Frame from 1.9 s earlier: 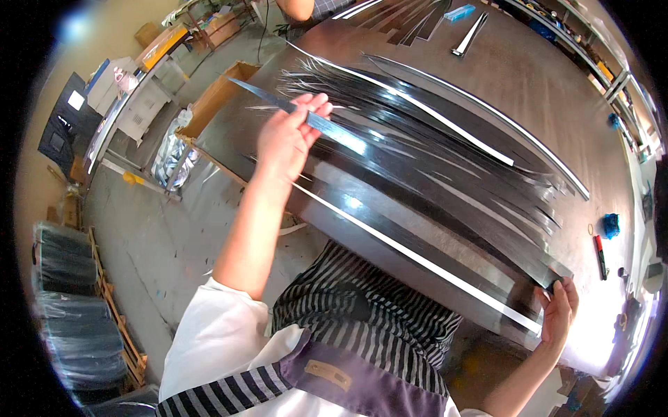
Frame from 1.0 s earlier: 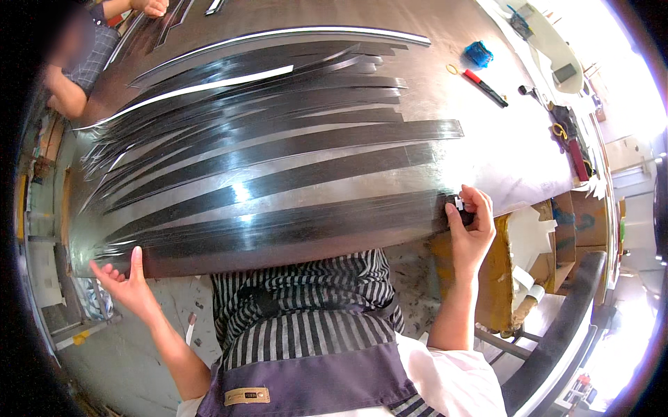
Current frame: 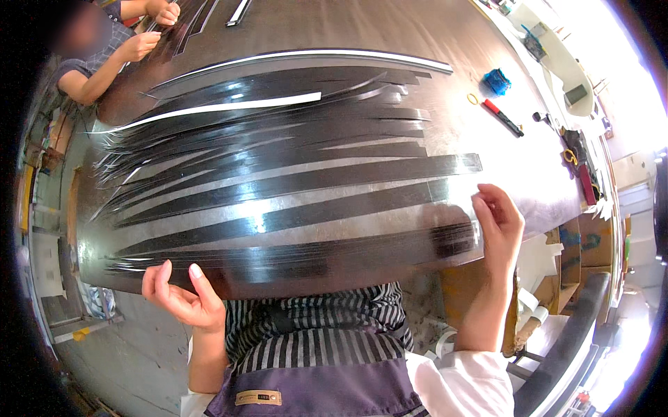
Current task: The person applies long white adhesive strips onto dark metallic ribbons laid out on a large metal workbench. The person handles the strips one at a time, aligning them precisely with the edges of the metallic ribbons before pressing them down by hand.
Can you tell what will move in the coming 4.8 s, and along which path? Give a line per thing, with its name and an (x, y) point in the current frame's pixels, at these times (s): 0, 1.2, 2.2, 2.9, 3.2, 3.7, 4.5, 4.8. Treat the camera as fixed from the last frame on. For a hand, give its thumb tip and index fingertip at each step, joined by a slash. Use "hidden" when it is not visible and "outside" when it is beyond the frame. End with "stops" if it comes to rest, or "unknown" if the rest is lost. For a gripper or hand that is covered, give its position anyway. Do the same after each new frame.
narrow white strip with black back: hidden (268, 186) (320, 269) (327, 268) (330, 268) (275, 272) (257, 271) (251, 269)
left hand: (188, 268)/(162, 260) (211, 298)/(206, 294) (171, 275)/(174, 267) (190, 277)/(188, 275) (191, 276)/(189, 275) (208, 277)/(200, 270) (217, 279)/(210, 273) (219, 276)/(210, 274)
right hand: (476, 200)/(479, 188) (487, 191)/(482, 167) (480, 244)/(482, 236) (471, 240)/(476, 238) (472, 240)/(478, 238) (480, 238)/(483, 235) (480, 233)/(488, 236) (484, 232)/(491, 232)

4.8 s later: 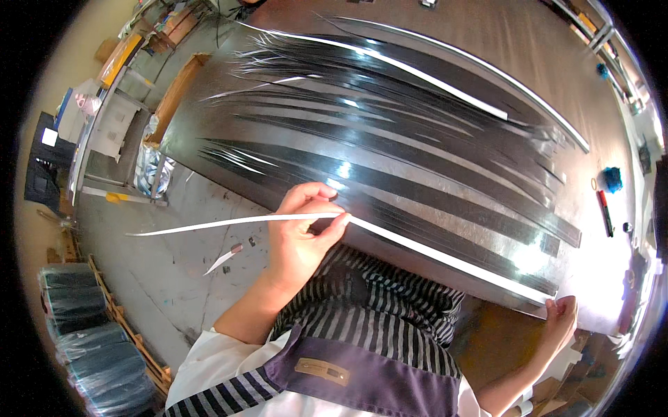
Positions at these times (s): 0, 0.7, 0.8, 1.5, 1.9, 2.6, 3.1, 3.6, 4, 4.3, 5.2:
narrow white strip with black back: (371, 227) (347, 214) (341, 211) (333, 208) (337, 207) (348, 215) (380, 221) (379, 228) stops
left hand: (344, 217)/(340, 210) (294, 193)/(287, 186) (267, 181)/(261, 176) (262, 177)/(254, 176) (252, 170)/(215, 134) (314, 194)/(293, 186) (363, 214)/(351, 209) (360, 214)/(349, 208) (338, 185)/(333, 178) (329, 185)/(321, 170) (338, 189)/(330, 173)
right hand: (553, 300)/(558, 303) (388, 248)/(382, 228) (389, 247)/(382, 229) (395, 244)/(387, 229) (394, 244)/(386, 229) (389, 244)/(379, 227) (402, 240)/(397, 220) (559, 269)/(549, 263) (582, 299)/(575, 294) (579, 294)/(581, 283) (584, 288)/(580, 280)

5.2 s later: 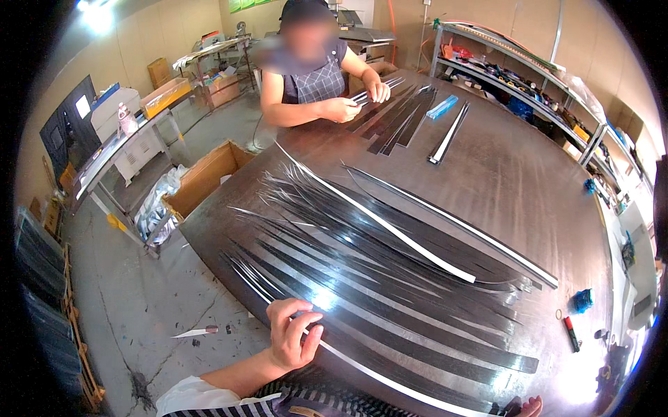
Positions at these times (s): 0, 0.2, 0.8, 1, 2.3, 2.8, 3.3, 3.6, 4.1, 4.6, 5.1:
wide black tapered ribbon: (360, 324) (360, 324) (360, 324) (360, 324) (432, 335) (369, 364) (382, 379) (403, 387) stops
narrow white strip with black back: hidden hidden hidden hidden hidden hidden hidden (428, 309) (434, 304) (445, 309) (435, 304)
left hand: (320, 327)/(317, 315) (318, 330)/(314, 317) (298, 320)/(297, 310) outside (380, 404)/(395, 399) (246, 275)/(254, 264) (263, 297)/(234, 271) (334, 340)/(333, 327) (327, 341)/(330, 334) (373, 391)/(389, 397) (384, 391)/(395, 394)
right hand: (539, 402)/(537, 396) (539, 403)/(536, 397) (540, 399)/(537, 391) (537, 396)/(536, 389) (520, 395)/(526, 387) outside outside/(505, 412) (512, 365)/(518, 359) (512, 344)/(518, 343) (513, 369)/(515, 360) (522, 348)/(520, 333)

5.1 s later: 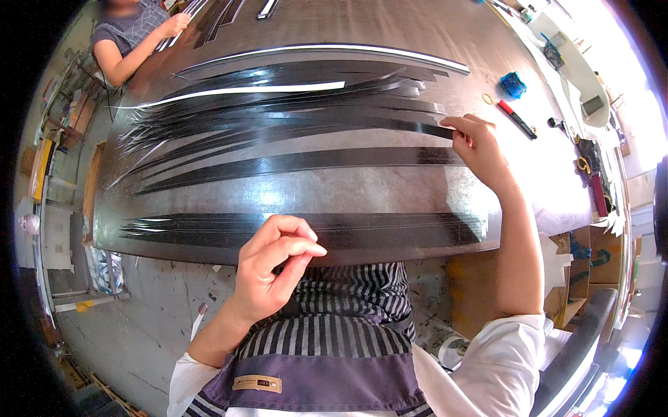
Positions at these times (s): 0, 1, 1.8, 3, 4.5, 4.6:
narrow white strip with black back: (303, 124) (330, 243) (334, 246) (270, 243) (225, 240) (225, 239)
left hand: (309, 252)/(319, 248) (199, 238)/(201, 234) (214, 242)/(211, 242) (236, 243)/(230, 238) (165, 239)/(160, 238) (166, 239)/(160, 238)
right hand: (458, 136)/(445, 122) (491, 238)/(491, 230) (478, 233)/(483, 231) (487, 230)/(492, 232) (297, 254)/(282, 240) (297, 255)/(282, 240)

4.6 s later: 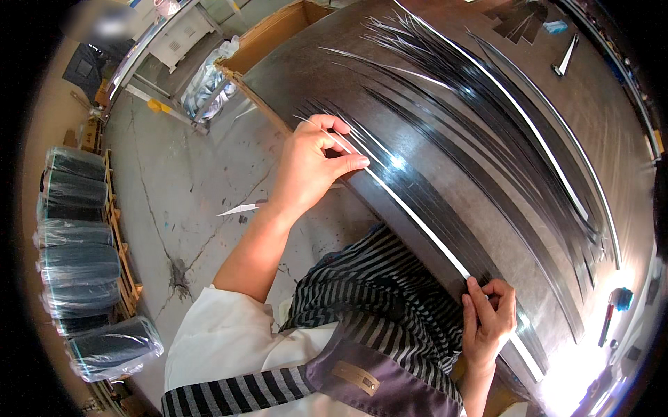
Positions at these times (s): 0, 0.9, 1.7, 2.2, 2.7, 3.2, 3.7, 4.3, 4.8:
narrow white strip with black back: (426, 229) (436, 239) (491, 306) (492, 309) (492, 309) (492, 309) hidden hidden hidden
wide black tapered ribbon: (485, 182) (485, 182) (485, 182) (485, 182) (476, 210) (499, 243) (422, 245) (407, 237) (405, 269)
left hand: (360, 162)/(354, 155) (340, 122)/(333, 103) (434, 225)/(434, 220) (473, 256)/(478, 250) (478, 266)/(484, 261) (500, 305)/(502, 294) (384, 139)/(381, 118) (386, 176)/(349, 129) (472, 250)/(485, 234)
right hand: (466, 298)/(473, 281) (467, 296)/(474, 281) (540, 363)/(545, 359) (578, 340)/(586, 332) (574, 330)/(579, 327) (589, 391)/(599, 381) (540, 383)/(550, 380) (542, 371)/(544, 368) (570, 332)/(574, 328)

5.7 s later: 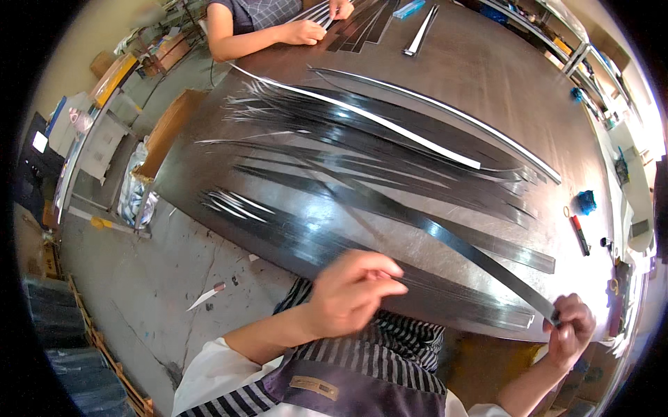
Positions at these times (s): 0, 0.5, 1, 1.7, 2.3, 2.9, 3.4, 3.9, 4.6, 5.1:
narrow white strip with black back: (402, 211) (428, 277) (413, 293) (418, 295) (377, 282) (349, 272) (352, 270) (323, 256) (316, 254) (317, 251)
left hand: (378, 288)/(402, 283) (320, 236)/(335, 228) (319, 258)/(316, 257) (324, 260)/(320, 260) (337, 268)/(336, 261) (346, 273)/(344, 266) (353, 273)/(347, 269) (269, 234)/(260, 230) (247, 224)/(236, 217) (220, 207)/(197, 181)
right hand: (555, 337)/(560, 325) (551, 332)/(551, 323) (524, 325)/(527, 321) (521, 323)/(525, 324) (527, 323)/(530, 323) (528, 320)/(530, 326) (485, 308)/(491, 292) (387, 296)/(386, 279) (391, 294)/(388, 278) (392, 291)/(389, 277)

